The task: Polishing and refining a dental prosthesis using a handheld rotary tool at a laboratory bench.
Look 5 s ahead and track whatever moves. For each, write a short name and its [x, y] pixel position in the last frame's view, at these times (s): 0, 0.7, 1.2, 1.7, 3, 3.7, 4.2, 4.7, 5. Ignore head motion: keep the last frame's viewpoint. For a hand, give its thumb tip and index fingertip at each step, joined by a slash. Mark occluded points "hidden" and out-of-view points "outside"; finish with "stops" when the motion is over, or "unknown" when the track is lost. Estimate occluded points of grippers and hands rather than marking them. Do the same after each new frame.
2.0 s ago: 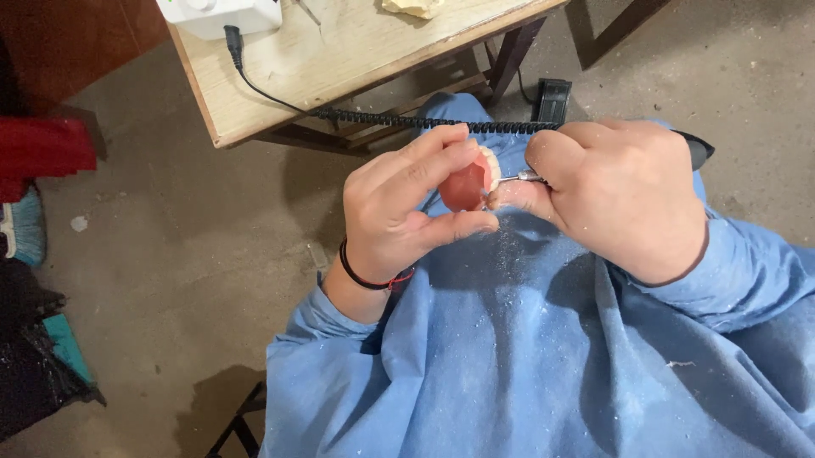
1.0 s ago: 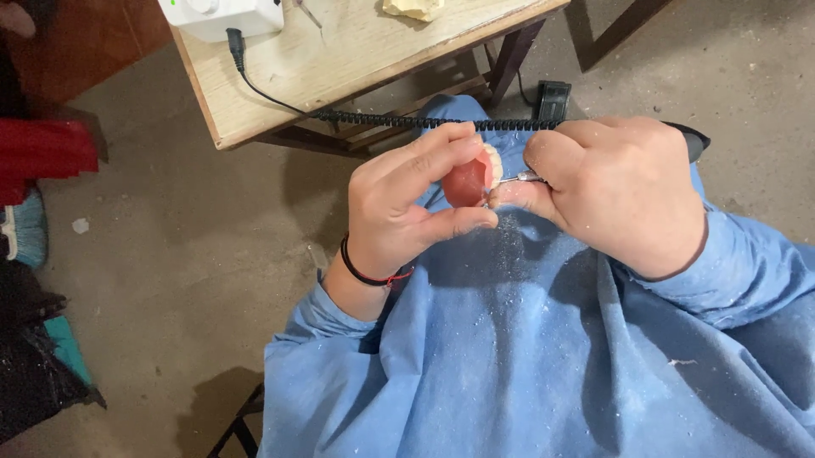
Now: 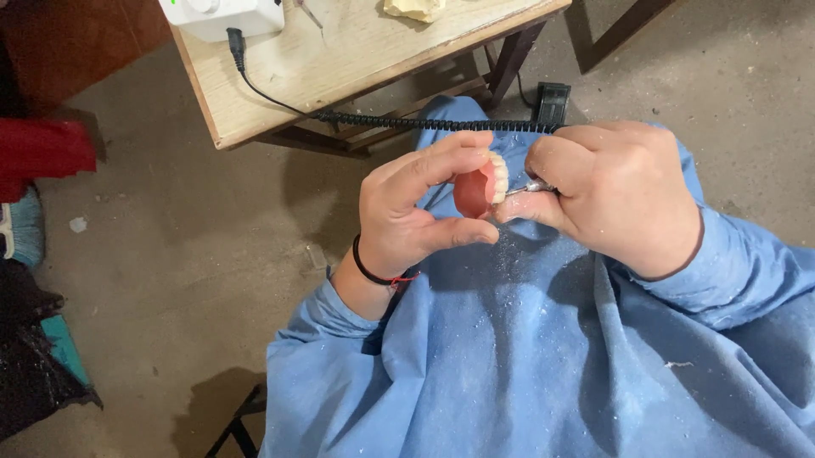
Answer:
pink partial denture with white teeth: [480, 186] [481, 188] [481, 187] [477, 186] [474, 205] [468, 200] stops
dark grey rotary handpiece with coiled cord: [596, 172] [593, 176] [592, 174] [584, 169] [605, 147] [601, 167] [586, 189] stops
left hand: [495, 232]/[479, 155] [495, 239]/[481, 155] [496, 238]/[482, 155] [475, 200]/[499, 160] [478, 184]/[485, 190] [464, 180]/[467, 180] [464, 176]/[467, 173] [464, 182]/[464, 179] [462, 182]/[463, 179]
right hand: [501, 215]/[564, 185] [499, 217]/[554, 184] [502, 214]/[555, 183] [503, 195]/[518, 113] [496, 232]/[573, 175] [491, 214]/[555, 181] [494, 212]/[553, 196] stops

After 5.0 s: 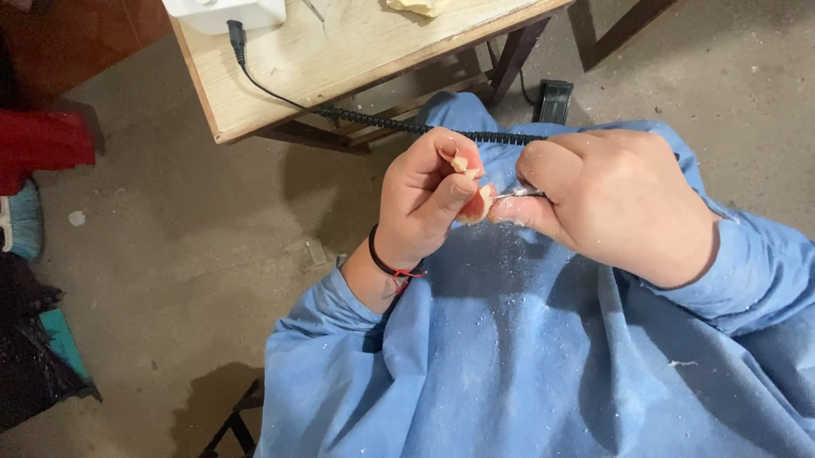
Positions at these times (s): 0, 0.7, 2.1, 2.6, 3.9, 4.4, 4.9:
pink partial denture with white teeth: [472, 193] [477, 201] [475, 171] [500, 197] [494, 177] stops
dark grey rotary handpiece with coiled cord: [593, 182] [610, 159] [570, 176] [604, 184] [636, 168] stops
left hand: [467, 179]/[467, 176] [479, 181]/[480, 183] [482, 174]/[461, 175] [502, 249]/[495, 187] [502, 175]/[494, 157] [508, 187]/[496, 158] [510, 188]/[495, 160]
right hand: [498, 210]/[557, 191] [497, 220]/[569, 183] [491, 210]/[492, 162] [523, 182]/[513, 166] [508, 203]/[599, 188] stops

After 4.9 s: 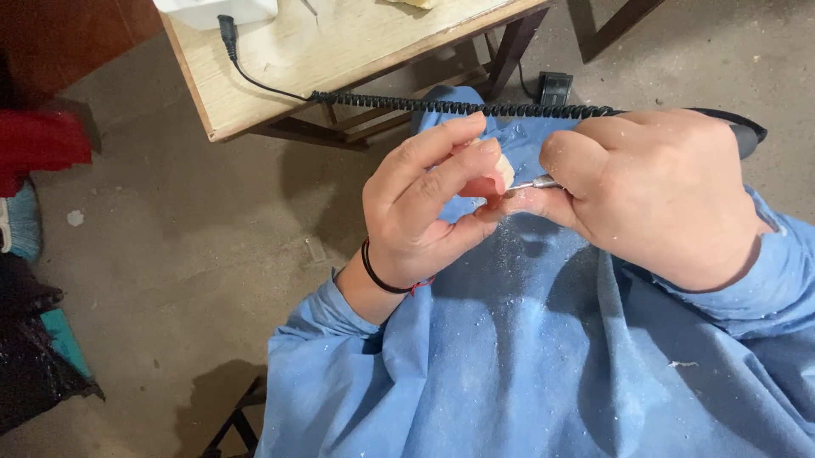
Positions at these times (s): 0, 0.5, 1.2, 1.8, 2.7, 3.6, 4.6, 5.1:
dark grey rotary handpiece with coiled cord: [637, 160] [640, 157] [638, 155] [639, 154] [643, 148] [619, 158] [580, 185] [583, 181]
left hand: [506, 183]/[490, 155] [508, 184]/[492, 153] [506, 178]/[494, 149] [507, 177]/[494, 151] [507, 174]/[495, 144] [509, 225]/[491, 130] [494, 241]/[496, 151] [498, 240]/[497, 145]
right hand: [508, 199]/[601, 187] [509, 201]/[603, 184] [510, 196]/[603, 180] [507, 198]/[598, 179] [510, 194]/[606, 175] [516, 205]/[593, 171] [505, 218]/[535, 185] [510, 227]/[553, 184]

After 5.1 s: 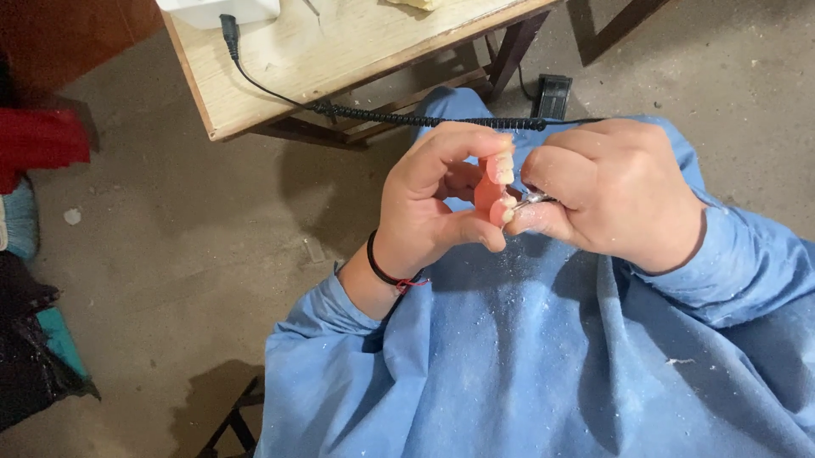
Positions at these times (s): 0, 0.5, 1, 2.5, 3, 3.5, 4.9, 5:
pink partial denture with white teeth: [495, 188] [490, 183] [482, 181] [476, 195] [477, 196] [474, 192] [489, 185] [494, 187]
dark grey rotary handpiece with coiled cord: [586, 183] [603, 175] [616, 159] [589, 188] [590, 188] [585, 190] [601, 167] [601, 165]
left hand: [502, 241]/[501, 147] [506, 233]/[491, 142] [507, 224]/[487, 143] [512, 224]/[472, 157] [511, 228]/[470, 165] [507, 227]/[479, 154] [475, 177]/[498, 182] [492, 185]/[504, 167]
right hand: [514, 228]/[555, 186] [511, 216]/[564, 182] [505, 212]/[588, 182] [518, 211]/[553, 186] [519, 215]/[549, 189] [512, 214]/[542, 193] [521, 190]/[556, 160] [520, 195]/[556, 160]

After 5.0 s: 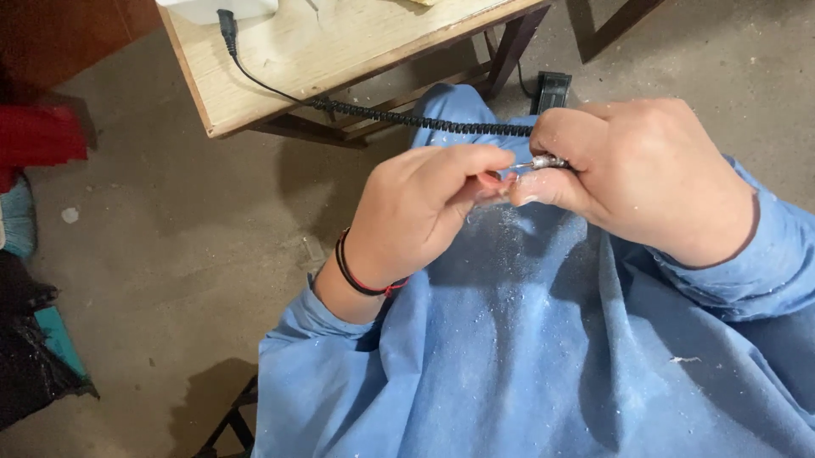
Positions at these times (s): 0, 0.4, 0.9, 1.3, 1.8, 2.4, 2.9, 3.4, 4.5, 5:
pink partial denture with white teeth: [494, 183] [504, 186] [508, 187] [507, 191] [501, 193] [494, 191] [494, 190] [496, 199] [491, 211] [489, 209]
left hand: [492, 181]/[504, 163] [492, 179]/[501, 163] [498, 183]/[507, 164] [496, 185]/[508, 162] [492, 183]/[507, 164] [483, 177]/[499, 168] [480, 176]/[498, 169] [492, 186]/[503, 179] [496, 201]/[509, 180] [494, 198]/[507, 175]
right hand: [520, 191]/[556, 156] [525, 203]/[564, 157] [528, 201]/[560, 165] [537, 203]/[567, 166] [526, 196]/[566, 168] [524, 189]/[563, 168] [519, 193]/[564, 167] [525, 198]/[569, 176] [524, 213]/[554, 177] [522, 211]/[556, 175]

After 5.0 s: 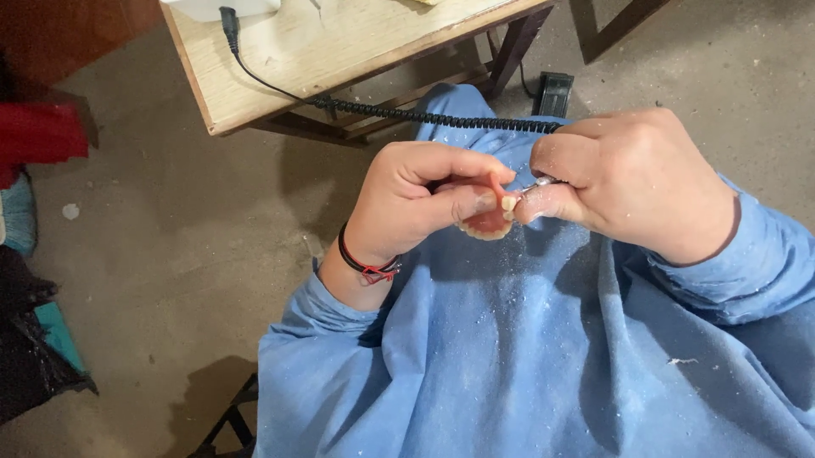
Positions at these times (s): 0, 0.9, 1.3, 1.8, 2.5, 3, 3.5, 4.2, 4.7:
pink partial denture with white teeth: [489, 210] [494, 184] [502, 185] [512, 187] [449, 76] outside stops
dark grey rotary handpiece with coiled cord: [599, 170] [607, 156] [583, 163] [587, 172] [547, 154] [559, 150] [538, 118] [421, 100] [450, 129]
left hand: [494, 199]/[507, 176] [482, 171]/[485, 153] [490, 177]/[469, 176] [477, 174]/[490, 168] [442, 77]/[446, 68] outside/[319, 23] outside [448, 73]/[473, 60] [350, 78]/[375, 72]
right hand: [522, 212]/[557, 177] [568, 148]/[543, 140] [531, 158]/[521, 177] [549, 151]/[539, 171] [505, 136]/[500, 87] [528, 145]/[537, 142] [509, 146]/[516, 134] [431, 122]/[460, 120] [443, 170]/[453, 164]

